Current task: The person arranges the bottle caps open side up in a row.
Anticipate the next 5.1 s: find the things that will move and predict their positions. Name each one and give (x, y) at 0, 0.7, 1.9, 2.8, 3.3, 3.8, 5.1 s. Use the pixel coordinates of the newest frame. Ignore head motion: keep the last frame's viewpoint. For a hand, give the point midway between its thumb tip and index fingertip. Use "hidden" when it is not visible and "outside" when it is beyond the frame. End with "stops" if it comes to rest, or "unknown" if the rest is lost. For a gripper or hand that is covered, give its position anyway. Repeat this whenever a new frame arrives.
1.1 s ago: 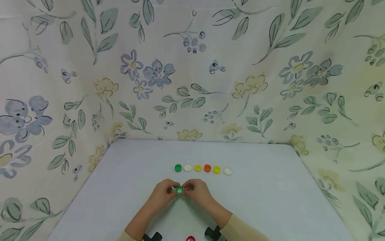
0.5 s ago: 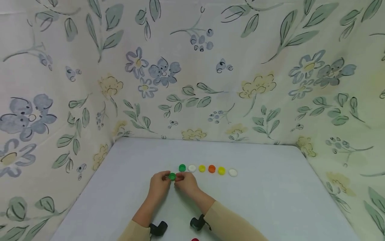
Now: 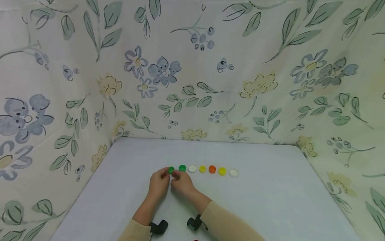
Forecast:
red bottle cap: hidden hidden outside (232, 194) (249, 179) (248, 172) (248, 172)
left hand: (168, 173) (166, 174) outside (227, 199) (243, 187) (238, 192) outside
right hand: (172, 178) (172, 184) outside (231, 197) (251, 181) (252, 179) outside

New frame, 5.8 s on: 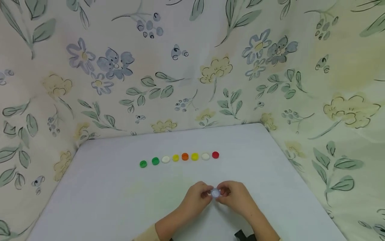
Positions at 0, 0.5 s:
pale blue bottle cap: (215, 193) (230, 162)
left hand: (213, 195) (226, 167)
right hand: (216, 197) (231, 165)

